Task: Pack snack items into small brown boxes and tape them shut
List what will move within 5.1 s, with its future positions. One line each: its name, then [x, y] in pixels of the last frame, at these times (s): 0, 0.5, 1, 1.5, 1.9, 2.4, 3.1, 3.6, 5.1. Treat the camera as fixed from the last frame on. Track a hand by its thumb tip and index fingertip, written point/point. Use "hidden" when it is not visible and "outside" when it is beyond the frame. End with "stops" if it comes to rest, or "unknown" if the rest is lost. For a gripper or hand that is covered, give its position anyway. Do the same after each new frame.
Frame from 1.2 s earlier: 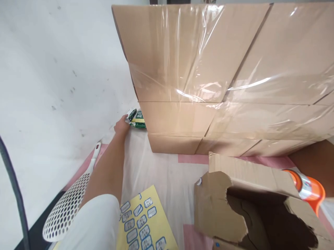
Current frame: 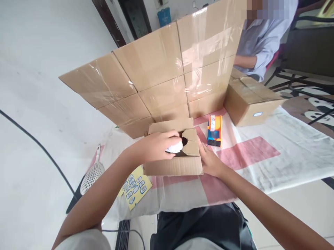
small brown cardboard box: [173, 149] [170, 151] [171, 147] [172, 148] [172, 148] [171, 147] [166, 148] stops
dark green and white snack pack: [175, 145] [169, 151] [169, 151] hidden hidden hidden hidden hidden hidden
left hand: [171, 151]/[179, 148] [151, 137]/[154, 136] [156, 191]/[148, 150] [150, 158]/[144, 145] [172, 157]/[172, 148] [176, 156]/[173, 147] [201, 175]/[209, 168] [216, 143]/[216, 146] [218, 155]/[221, 156]
right hand: [191, 165]/[195, 136] [191, 167]/[196, 136] [193, 133]/[190, 117] [194, 135]/[188, 122] [200, 131]/[188, 124] [225, 124]/[225, 122] [217, 127]/[217, 134] [216, 131]/[217, 137] [226, 123]/[227, 132]

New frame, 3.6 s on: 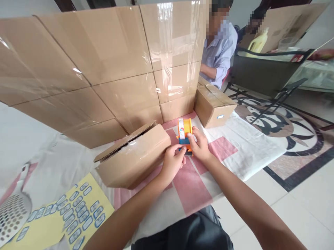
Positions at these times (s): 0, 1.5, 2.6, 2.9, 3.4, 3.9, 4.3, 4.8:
orange and blue tape dispenser: [185, 135] [191, 134] [194, 137] [194, 132] [186, 129] stops
strip of clear tape: hidden [189, 150] [192, 154] [189, 150] [188, 154] [174, 167] [124, 160] [120, 143]
left hand: [188, 146]/[188, 148] [191, 158]/[193, 158] [192, 159]/[193, 162] [187, 152]/[189, 153] [187, 155]/[185, 145] [176, 171]/[169, 151] [122, 180]/[126, 170] [126, 169]/[120, 150]
right hand: [188, 133]/[189, 140] [197, 124]/[197, 133] [198, 125]/[202, 134] [202, 121]/[201, 129] [196, 133]/[193, 135] [171, 172]/[175, 174] [115, 152]/[128, 153] [122, 139]/[124, 142]

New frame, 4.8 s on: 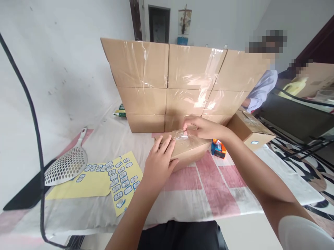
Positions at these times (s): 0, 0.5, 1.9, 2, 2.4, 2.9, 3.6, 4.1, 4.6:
left hand: [176, 157]/[175, 140] [171, 158]/[174, 145] [185, 135]/[183, 142] [182, 133]/[182, 139] [184, 130]/[184, 135] [184, 146]/[184, 151] [185, 158]/[191, 151] [173, 165]/[163, 151] [149, 172]/[142, 159]
right hand: [186, 133]/[186, 135] [181, 138]/[184, 139] [185, 134]/[184, 132] [184, 134]/[185, 132] [184, 132]/[186, 131] [183, 138]/[184, 135] [182, 138]/[183, 136] [193, 132]/[192, 124] [198, 163]/[211, 134]

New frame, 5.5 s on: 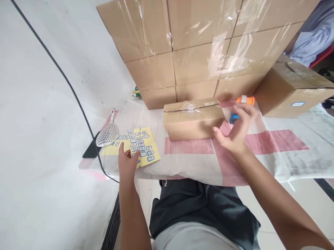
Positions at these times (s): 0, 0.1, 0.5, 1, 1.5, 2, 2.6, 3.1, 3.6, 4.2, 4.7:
small brown cardboard box: [193, 119] [193, 119] [193, 119] [193, 119] [193, 119] [193, 119] [193, 119] [193, 119] [188, 117] [184, 119] [183, 120]
yellow sheet with many labels: [141, 146] [141, 146] [146, 158] [154, 151] [154, 149] [150, 141] stops
small blue-edged white label: hidden hidden [152, 159] [153, 161] [148, 159] [141, 155] [172, 156] [198, 156] [224, 122] [216, 127] [216, 127]
left hand: [140, 150]/[123, 143] [136, 150]/[121, 145] [135, 155]/[126, 148] [155, 164]/[153, 155] [150, 159]/[150, 160] [138, 155]/[139, 154] [171, 163]/[175, 160] [194, 159]/[196, 159] [174, 120]/[160, 109] [171, 118]/[164, 107] [170, 118]/[163, 108]
right hand: [211, 130]/[231, 108] [203, 139]/[207, 133] [152, 165]/[152, 170] [155, 166]/[155, 171] [159, 161]/[160, 168] [157, 153]/[155, 147] [173, 158]/[173, 163] [201, 157]/[197, 159] [229, 122]/[221, 124] [222, 128]/[215, 130] [222, 127]/[213, 128]

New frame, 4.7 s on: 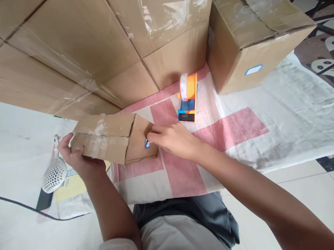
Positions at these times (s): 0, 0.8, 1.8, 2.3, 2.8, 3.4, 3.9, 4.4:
small brown cardboard box: [114, 139] [113, 139] [112, 138] [110, 148] [161, 158] [321, 155] [259, 48] [245, 37]
small blue-edged white label: [148, 143] [148, 144] [147, 145] [147, 154] [200, 197] [321, 210] [269, 78] [246, 61]
right hand: [161, 136]/[152, 140] [149, 143]/[153, 143] [148, 144]/[153, 142] [144, 155]/[141, 133] [177, 237]/[232, 155] [273, 182]/outside [237, 83]/[326, 38] unknown

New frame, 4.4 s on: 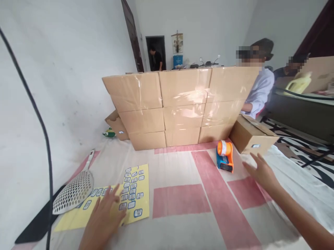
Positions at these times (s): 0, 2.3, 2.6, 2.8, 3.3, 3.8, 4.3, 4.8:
small brown cardboard box: [118, 126] hidden hidden hidden [185, 167] [169, 171] stops
clear snack bag with green and yellow top: [110, 133] [110, 133] [113, 127] [107, 127] [135, 136] [185, 170] [187, 173] [184, 170]
left hand: [122, 204]/[120, 191] [122, 142]/[119, 140] [118, 131]/[114, 129] [104, 122]/[105, 124] [111, 86]/[110, 98] [175, 161]/[165, 166] [208, 167]/[199, 171] [217, 168]/[205, 162]

